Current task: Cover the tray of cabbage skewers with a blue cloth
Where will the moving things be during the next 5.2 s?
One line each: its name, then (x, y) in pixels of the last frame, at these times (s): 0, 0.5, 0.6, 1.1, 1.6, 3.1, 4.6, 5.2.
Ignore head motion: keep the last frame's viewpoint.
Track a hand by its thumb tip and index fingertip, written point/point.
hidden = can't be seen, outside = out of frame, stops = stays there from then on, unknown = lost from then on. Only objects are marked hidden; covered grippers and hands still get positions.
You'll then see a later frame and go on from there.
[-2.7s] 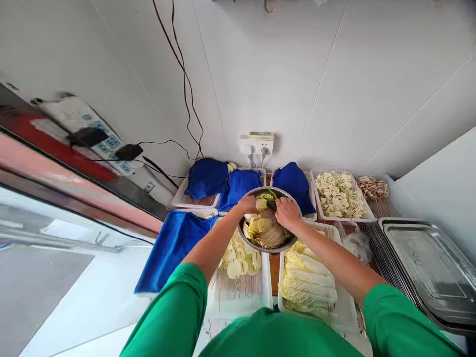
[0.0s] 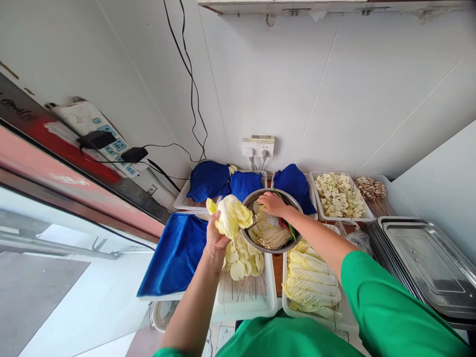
bunch of cabbage leaves: (231, 215) (217, 223) (220, 221) (235, 219) (248, 214) (248, 220) (262, 207) (241, 203)
left hand: (219, 212)/(228, 203) (203, 219)/(214, 208) (206, 218)/(217, 208) (227, 214)/(238, 200) (243, 211)/(247, 202) (242, 218)/(245, 209) (256, 214)/(260, 212) (236, 204)/(240, 195)
right hand: (264, 207)/(259, 205) (261, 205)/(259, 207) (261, 200)/(260, 203) (270, 181)/(267, 180) (268, 197)/(268, 200) (285, 205)/(282, 208) (256, 239)/(249, 225) (266, 217)/(267, 219)

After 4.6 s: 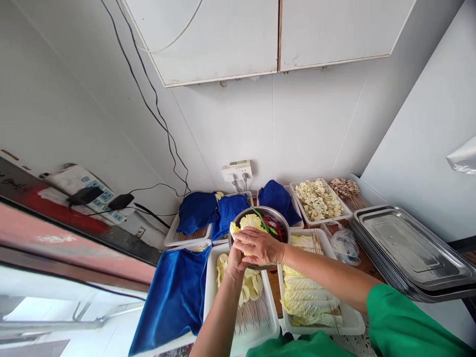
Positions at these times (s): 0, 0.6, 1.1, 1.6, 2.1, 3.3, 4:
bunch of cabbage leaves: (248, 225) (227, 225) (227, 226) (226, 226) (228, 225) hidden (255, 244)
single cabbage leaf: hidden hidden hidden (249, 243) (258, 229) (274, 227) (275, 227)
left hand: (242, 233)/(246, 230) (219, 227)/(223, 218) (221, 226)/(223, 219) stops
right hand: (241, 256)/(232, 244) (253, 233)/(254, 236) (243, 253)/(243, 245) (245, 229)/(246, 223) (261, 215)/(262, 212) (276, 216)/(271, 211) (305, 249)/(300, 243)

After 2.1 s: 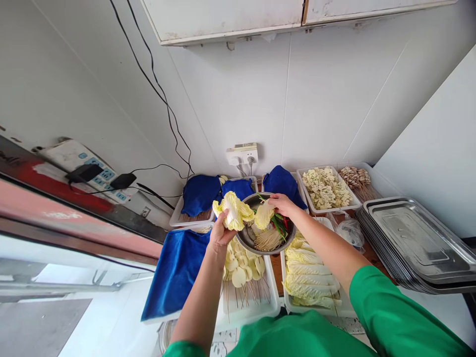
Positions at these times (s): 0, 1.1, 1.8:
bunch of cabbage leaves: (234, 210) hidden (260, 229)
single cabbage leaf: (263, 215) (280, 214) (280, 214)
right hand: (267, 201)/(268, 198) (282, 203)/(277, 198) (312, 238)/(306, 231)

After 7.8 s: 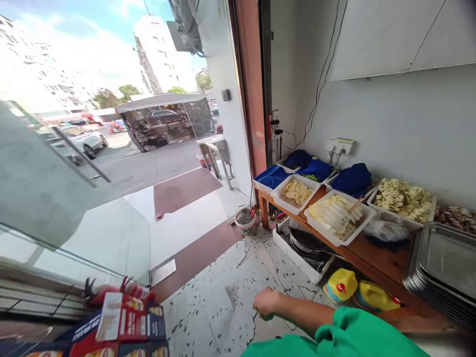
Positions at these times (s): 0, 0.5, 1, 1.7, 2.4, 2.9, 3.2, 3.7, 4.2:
clear plastic bag: (387, 227) (387, 227) (387, 227) (395, 215) (299, 198) (287, 201) (317, 203) (297, 224) (311, 226)
blue cloth: (385, 243) (385, 243) (385, 243) (385, 243) (382, 235) (396, 230) (359, 214) (335, 202) (332, 216)
right hand: (265, 315)/(263, 312) (325, 250)/(324, 247) (335, 244)/(332, 246) (410, 223)/(408, 225) (377, 231)/(381, 229) (416, 218)/(416, 223) (369, 189)/(366, 187) (349, 191)/(348, 188) (338, 186)/(338, 181)

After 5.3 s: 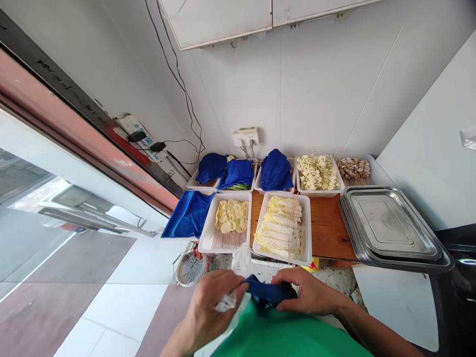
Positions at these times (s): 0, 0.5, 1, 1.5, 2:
clear plastic bag: (238, 273) (189, 276) (235, 211) (238, 265) hidden
blue cloth: (269, 292) (261, 267) (277, 227) (278, 233) (278, 233)
left hand: (242, 287)/(246, 289) (194, 262)/(188, 262) (245, 193)/(244, 198) (251, 248)/(250, 241) (254, 256)/(248, 245)
right hand: (277, 313)/(270, 291) (330, 275)/(331, 278) (311, 201)/(312, 204) (306, 242)/(305, 235) (301, 239)/(296, 231)

